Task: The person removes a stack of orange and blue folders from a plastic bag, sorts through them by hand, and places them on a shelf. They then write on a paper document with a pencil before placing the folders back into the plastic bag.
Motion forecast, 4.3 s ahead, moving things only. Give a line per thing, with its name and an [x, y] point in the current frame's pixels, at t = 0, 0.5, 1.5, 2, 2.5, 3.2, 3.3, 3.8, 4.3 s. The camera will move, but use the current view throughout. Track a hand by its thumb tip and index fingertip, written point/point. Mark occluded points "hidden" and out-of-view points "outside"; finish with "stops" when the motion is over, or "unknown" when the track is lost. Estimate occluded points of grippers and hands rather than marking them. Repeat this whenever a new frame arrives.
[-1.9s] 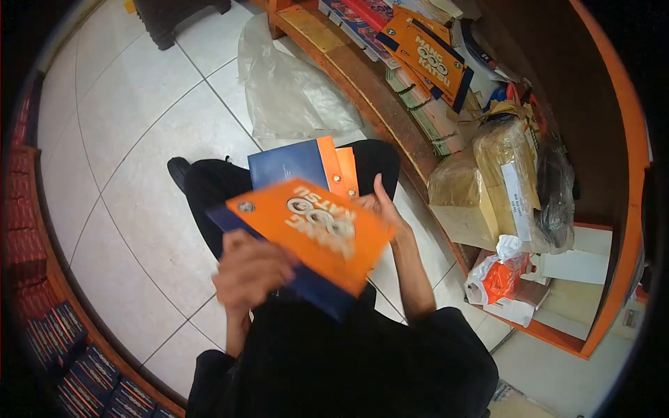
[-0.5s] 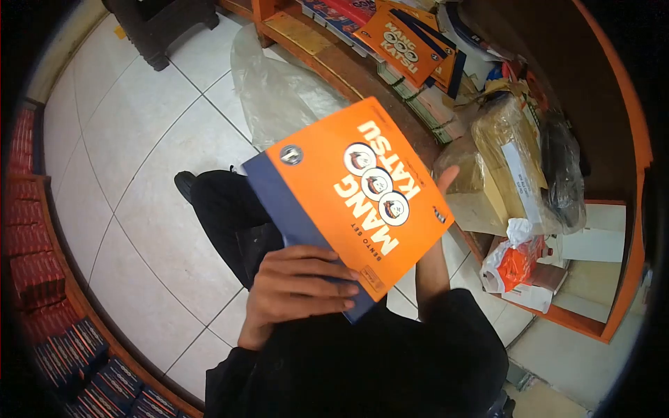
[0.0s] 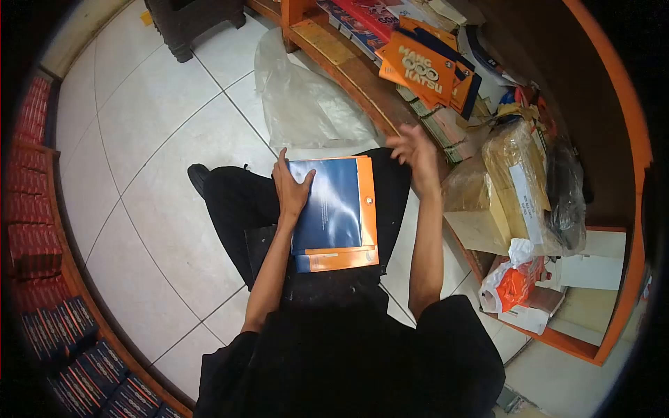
orange and blue folder: [330, 204] [325, 176] [333, 128] [380, 57] [380, 57] [380, 57] [380, 57] hidden hidden
orange and blue folder: hidden hidden [280, 189] [308, 150] [416, 81] stops
orange and blue folder: hidden [332, 233] [332, 233] [332, 233] [327, 212] [336, 232] [337, 237] [408, 98] [414, 73]
orange and blue folder: hidden hidden hidden hidden hidden [333, 183] [333, 183] [333, 183] [349, 205]
left hand: [312, 170]/[285, 150] [275, 156]/[274, 159] [273, 195]/[284, 190] [272, 172]/[275, 166] [318, 197]/[293, 168] [332, 225]/[312, 191] [332, 221]/[314, 193] [294, 196]/[283, 179] [295, 175]/[275, 154]
right hand: [419, 128]/[401, 129] [382, 158]/[352, 196] [406, 141]/[393, 139] [371, 140]/[363, 128] [414, 132]/[418, 127] [362, 204]/[369, 183] [364, 205]/[373, 183] [456, 121]/[444, 112] [386, 174]/[390, 165]

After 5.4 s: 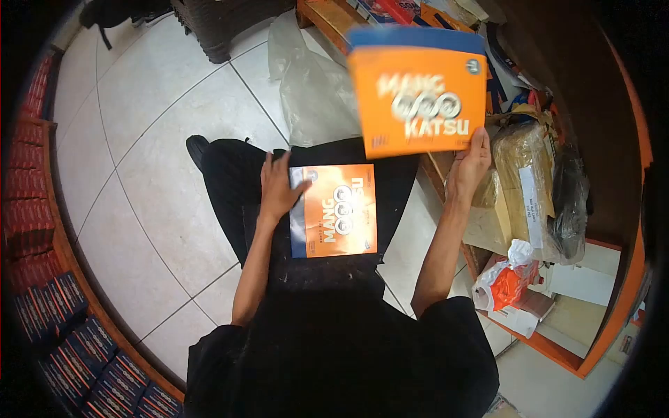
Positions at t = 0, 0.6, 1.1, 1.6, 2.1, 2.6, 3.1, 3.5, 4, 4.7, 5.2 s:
orange and blue folder: [418, 94] [436, 66] [436, 66] [436, 66] [436, 66] [436, 66] hidden hidden hidden hidden hidden
orange and blue folder: [333, 210] [329, 133] [466, 59] [466, 59] [466, 59] [466, 59] [466, 59] [466, 59] hidden hidden hidden
white printed paper document: hidden hidden hidden hidden hidden hidden hidden [418, 181] [395, 174] [393, 171] [393, 167]
dark pencil: hidden hidden hidden hidden hidden hidden hidden [459, 256] [422, 241] [377, 232] [410, 233]
left hand: [301, 174]/[291, 149] [215, 169]/[223, 152] [288, 158]/[299, 146] [352, 136]/[366, 132] unknown
right hand: [479, 130]/[472, 118] [409, 119]/[406, 118] [532, 171]/[549, 152] unknown

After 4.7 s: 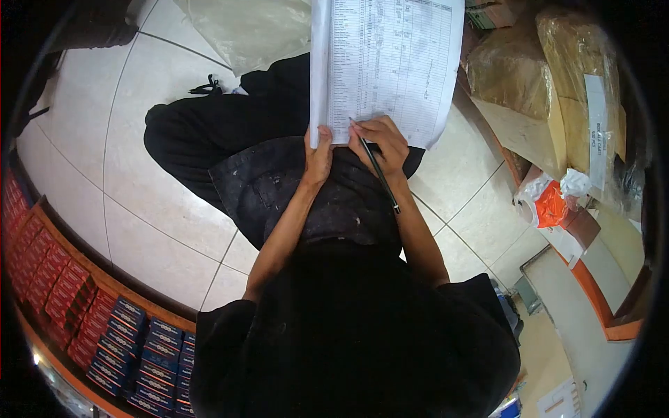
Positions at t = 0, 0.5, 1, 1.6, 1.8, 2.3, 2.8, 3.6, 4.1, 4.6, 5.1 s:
white printed paper document: [385, 65] [383, 60] [380, 62] [367, 62] [366, 65] [367, 65] [368, 64] [370, 63] [371, 60] [367, 65] [362, 72]
dark pencil: [375, 166] [424, 159] [396, 175] [444, 162] [442, 164] [441, 162] [436, 159] [438, 162] [448, 159] [434, 173] [354, 173]
left hand: [322, 126]/[331, 112] [319, 124]/[324, 103] [313, 126]/[313, 102] [304, 123]/[300, 101] [303, 124]/[299, 101] [304, 126]/[299, 101] [303, 125]/[300, 99] [305, 125]/[299, 95] [305, 125]/[297, 95] [297, 124]/[306, 105] [290, 131]/[304, 107]
right hand: [352, 129]/[361, 127] [395, 113]/[412, 112] [367, 128]/[379, 124] [415, 112]/[423, 133] [415, 111]/[422, 133] [419, 111]/[425, 134] [414, 111]/[421, 131] [414, 110]/[421, 129] [423, 112]/[426, 133] [417, 119]/[420, 135] [335, 146]/[335, 138]

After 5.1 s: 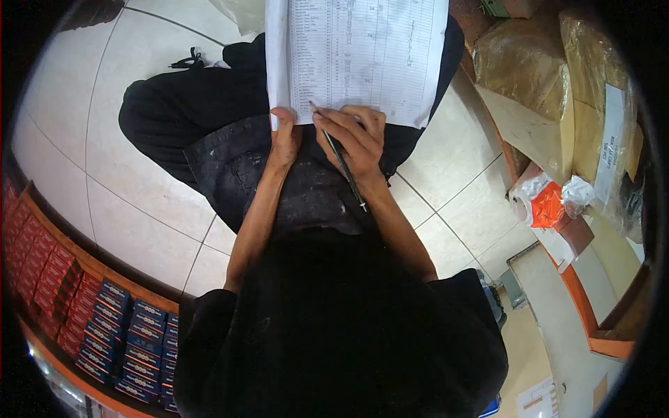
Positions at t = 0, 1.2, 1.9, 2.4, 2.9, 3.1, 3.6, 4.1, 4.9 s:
white printed paper document: [356, 47] [373, 57] [379, 20] [380, 29] [373, 32] stops
dark pencil: [339, 157] [443, 179] [449, 145] [451, 146] [357, 143] [410, 149] [449, 137] stops
left hand: [270, 107]/[289, 82] [280, 131]/[297, 104] [292, 80]/[288, 51] [307, 77]/[288, 45] [289, 85]/[306, 71] [281, 85]/[296, 68] [280, 85]/[289, 60] stops
right hand: [319, 126]/[319, 118] [455, 135]/[440, 123] [435, 86]/[442, 91] [427, 90]/[437, 104] [331, 109]/[334, 97] [389, 94]/[399, 96] [435, 88]/[435, 111] [428, 84]/[432, 109] [427, 86]/[433, 109]

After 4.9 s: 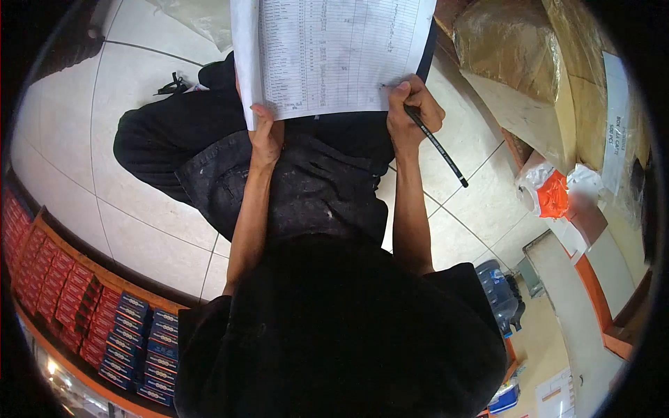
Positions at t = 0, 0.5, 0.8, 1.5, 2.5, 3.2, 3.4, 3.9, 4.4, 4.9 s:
dark pencil: [428, 134] [428, 132] [428, 132] [420, 134] [420, 134] [404, 131] [415, 133] [416, 133] [412, 133] [425, 143]
right hand: [399, 81]/[408, 105] [403, 78]/[410, 105] [404, 79]/[408, 104] [396, 77]/[404, 103] [394, 76]/[405, 98] [396, 84]/[407, 88] [418, 88]/[423, 86] [417, 86]/[425, 83] [406, 82]/[421, 86] [397, 87]/[403, 112]

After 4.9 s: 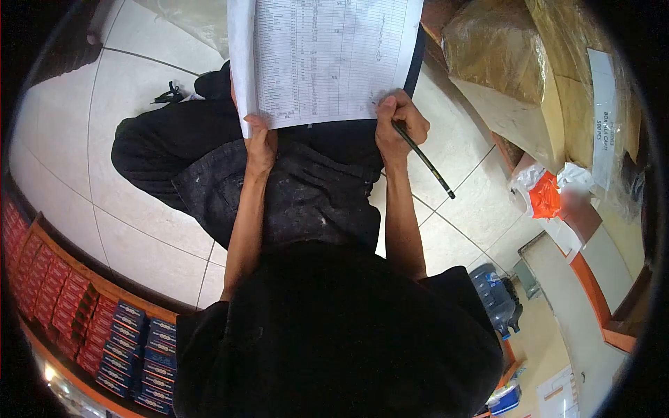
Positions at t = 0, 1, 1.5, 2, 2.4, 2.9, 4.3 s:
dark pencil: [415, 148] [411, 150] [418, 146] [380, 162] [409, 159] [403, 156] [389, 154]
right hand: [386, 95]/[393, 119] [381, 96]/[392, 117] [388, 94]/[396, 118] [351, 110]/[366, 122] [391, 107]/[394, 128] [382, 103]/[388, 125] [379, 107]/[395, 109]

